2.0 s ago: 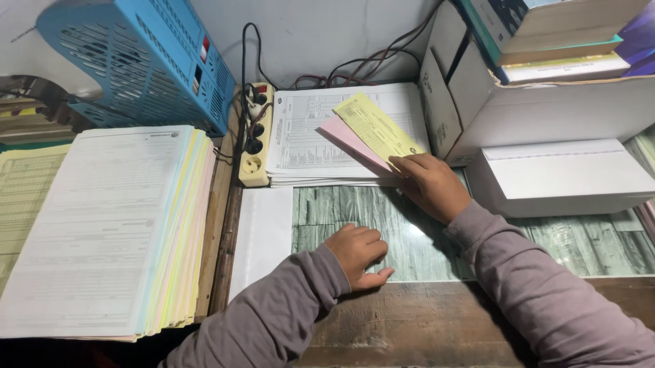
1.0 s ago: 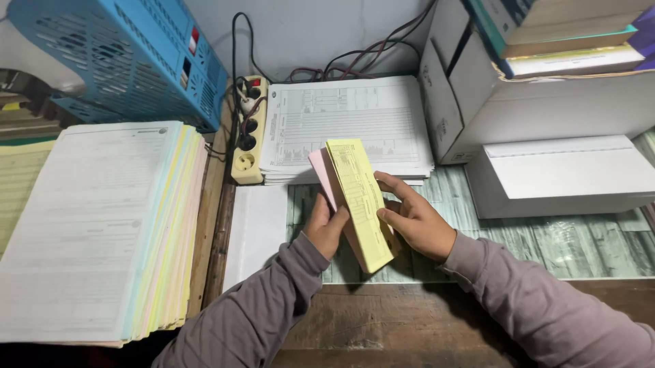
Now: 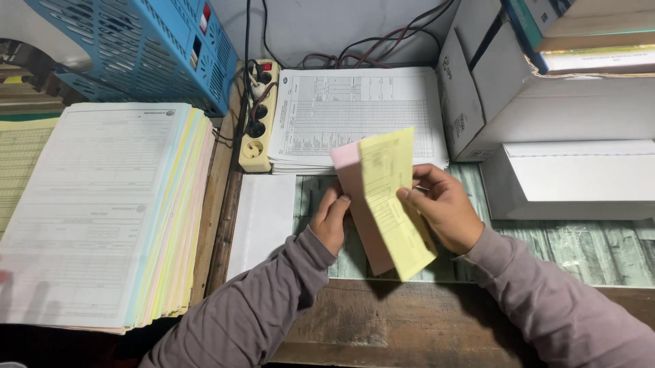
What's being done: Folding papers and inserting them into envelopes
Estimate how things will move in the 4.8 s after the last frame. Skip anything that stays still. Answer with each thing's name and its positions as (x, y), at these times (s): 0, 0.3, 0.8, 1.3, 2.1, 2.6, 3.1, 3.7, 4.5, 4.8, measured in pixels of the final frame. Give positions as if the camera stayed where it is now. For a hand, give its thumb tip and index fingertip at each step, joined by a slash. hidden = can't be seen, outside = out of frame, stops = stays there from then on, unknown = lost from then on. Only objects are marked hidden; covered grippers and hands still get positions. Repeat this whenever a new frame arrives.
folded yellow and pink papers: (384, 202) (368, 206) (415, 108) (403, 120) (421, 115) stops
white envelope: (583, 171) (583, 171) (583, 171) (583, 171) (583, 171) (593, 168) (406, 225) (389, 229) (399, 218) (401, 218)
left hand: (350, 196)/(345, 177) (367, 195)/(363, 195) (359, 197)/(343, 176) (365, 199)/(356, 180) (389, 244)/(385, 238) (395, 268)/(380, 270) (379, 224)/(377, 206) (354, 214)/(356, 211) (369, 215)/(371, 208) (365, 213)/(369, 213)
right hand: (399, 189)/(401, 172) (381, 208)/(390, 165) (430, 147)/(427, 140) (389, 171)/(390, 137) (434, 201)/(431, 185) (586, 212)/(557, 178) (406, 288)/(397, 285) (406, 226)/(402, 191) (407, 220)/(409, 205) (406, 218)/(408, 202)

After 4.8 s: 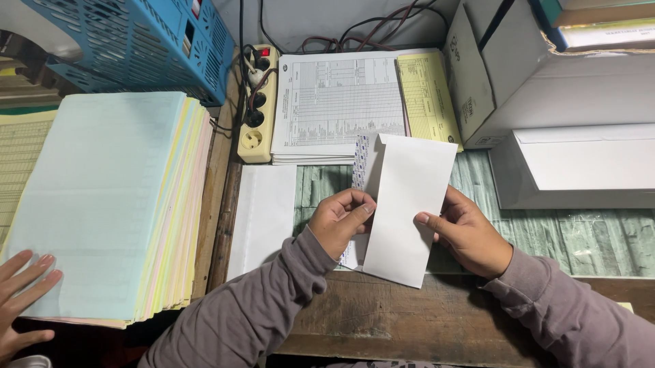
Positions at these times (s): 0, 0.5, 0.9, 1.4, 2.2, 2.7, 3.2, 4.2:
white envelope: (405, 210) (388, 197) (395, 198) (430, 199) (389, 277) (371, 272) (364, 284) (365, 285)
folded yellow paper: hidden hidden hidden (361, 190) (407, 149) (434, 113) (429, 113) (427, 103)
left hand: (368, 205)/(372, 205) (362, 200)/(359, 194) (365, 200)/(369, 198) (345, 192)/(331, 182) (381, 209)/(361, 189) (390, 305)/(408, 243) (386, 324)/(407, 248) (365, 340)/(404, 252)
right hand: (410, 210)/(412, 194) (439, 190)/(431, 190) (431, 202)/(430, 202) (463, 190)/(469, 183) (434, 190)/(458, 176) (432, 170)/(447, 139) (455, 163)/(448, 136) (457, 161)/(457, 124)

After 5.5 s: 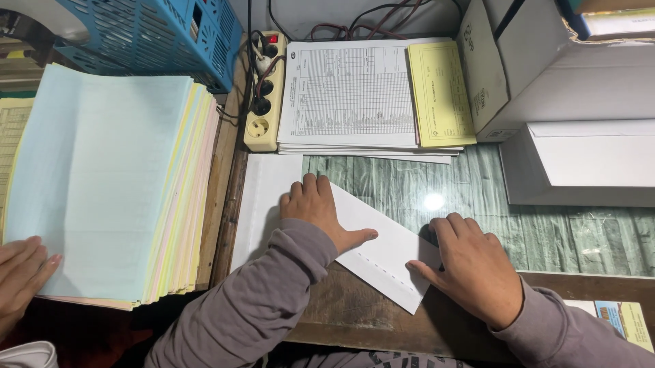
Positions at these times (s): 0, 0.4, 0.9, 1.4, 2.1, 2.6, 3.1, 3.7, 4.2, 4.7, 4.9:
white envelope: (368, 243) (368, 244) (371, 248) (371, 250) (373, 249) (370, 249) (378, 239) (395, 201) (271, 217) stops
left hand: (376, 234)/(323, 183) (376, 234)/(322, 184) (380, 243)/(363, 181) (359, 283)/(369, 209) (362, 284)/(374, 204) (363, 285)/(363, 213) (357, 261)/(385, 183) (413, 252)/(343, 149) (290, 226)/(236, 184) (293, 216)/(239, 186) (302, 215)/(246, 180)
right hand: (411, 266)/(436, 233) (405, 279)/(428, 245) (407, 275)/(426, 240) (414, 249)/(422, 227) (396, 251)/(406, 234) (398, 253)/(398, 224) (412, 235)/(413, 227) (391, 277)/(407, 265) (423, 221)/(401, 231) (414, 230)/(399, 240) (413, 234)/(401, 241)

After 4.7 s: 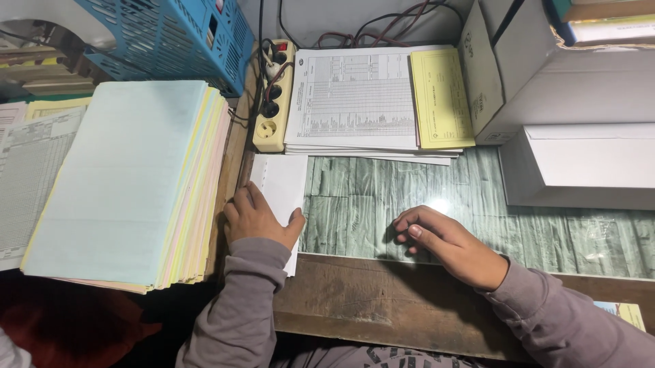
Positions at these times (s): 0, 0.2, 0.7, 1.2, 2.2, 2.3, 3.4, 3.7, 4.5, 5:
white envelope: (596, 156) (596, 156) (596, 156) (629, 157) (389, 233) (388, 228) (405, 209) (405, 208) (406, 179) (408, 163)
left hand: (298, 213)/(248, 183) (306, 211)/(255, 178) (391, 257)/(398, 232) (401, 250)/(397, 237) (379, 212)/(364, 187) (366, 204)/(360, 177) (379, 200)/(380, 199) (381, 202)/(383, 199) (338, 169)/(312, 138) (342, 193)/(348, 164)
right hand: (411, 226)/(396, 235) (410, 229)/(399, 236) (515, 190)/(531, 157) (583, 190)/(565, 164) (430, 249)/(408, 242) (437, 219)/(446, 188) (435, 208)/(445, 162) (436, 204)/(445, 159) (469, 179)/(471, 169) (460, 184)/(459, 172)

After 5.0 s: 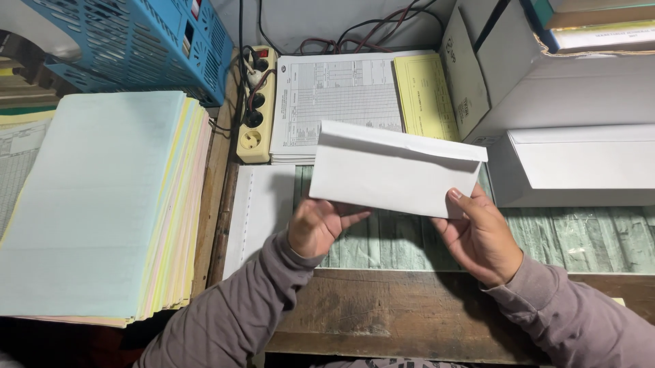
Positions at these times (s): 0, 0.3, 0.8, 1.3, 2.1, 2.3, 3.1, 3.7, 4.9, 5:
white envelope: (397, 171) (351, 189) (361, 208) (374, 205) (403, 211) (406, 207) (390, 217) (367, 210) (366, 221) (361, 229)
folded yellow paper: hidden hidden hidden hidden hidden hidden (435, 217) (467, 216) (465, 277) (465, 281)
left hand: (332, 205)/(337, 174) (337, 186)/(332, 168) (365, 211)/(365, 210) (384, 214)/(364, 205) (360, 204)/(357, 191) (364, 204)/(357, 187) (350, 203)/(359, 207) (325, 179)/(315, 180) (355, 213)/(320, 155) (359, 213)/(319, 139)
right hand: (452, 191)/(450, 179) (425, 234)/(425, 272) (408, 251)/(395, 204) (418, 238)/(403, 214) (432, 223)/(415, 216) (433, 222)/(418, 215) (438, 208)/(438, 184) (476, 204)/(476, 198) (429, 240)/(390, 236) (433, 242)/(392, 240)

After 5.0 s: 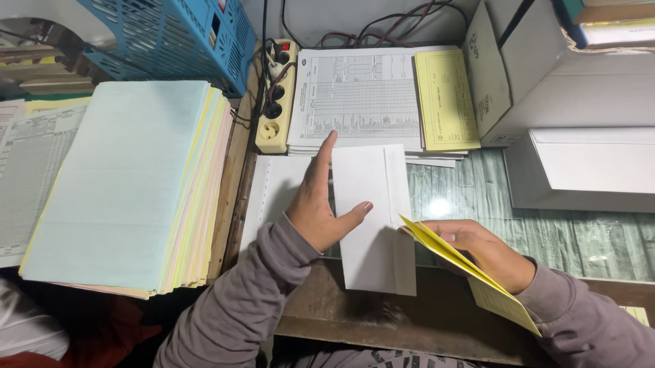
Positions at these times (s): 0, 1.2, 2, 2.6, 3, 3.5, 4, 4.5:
white envelope: (374, 219) (280, 213) (291, 210) (287, 222) (285, 230) (286, 213) (286, 219) (285, 221)
folded yellow paper: (475, 276) (489, 258) (488, 261) (446, 99) (442, 100) (446, 93) (446, 102) (446, 102)
left hand: (371, 203)/(336, 129) (307, 233)/(237, 181) (303, 241)/(262, 185) (299, 255)/(265, 225) (297, 268)/(261, 217) (298, 237)/(259, 208) (306, 231)/(256, 204) (313, 245)/(259, 200)
right hand: (444, 235)/(404, 232) (463, 218)/(421, 204) (453, 233)/(429, 224) (473, 108)/(456, 77) (412, 139)/(423, 104) (417, 138)/(421, 106) (319, 205)/(315, 165) (275, 192)/(269, 160)

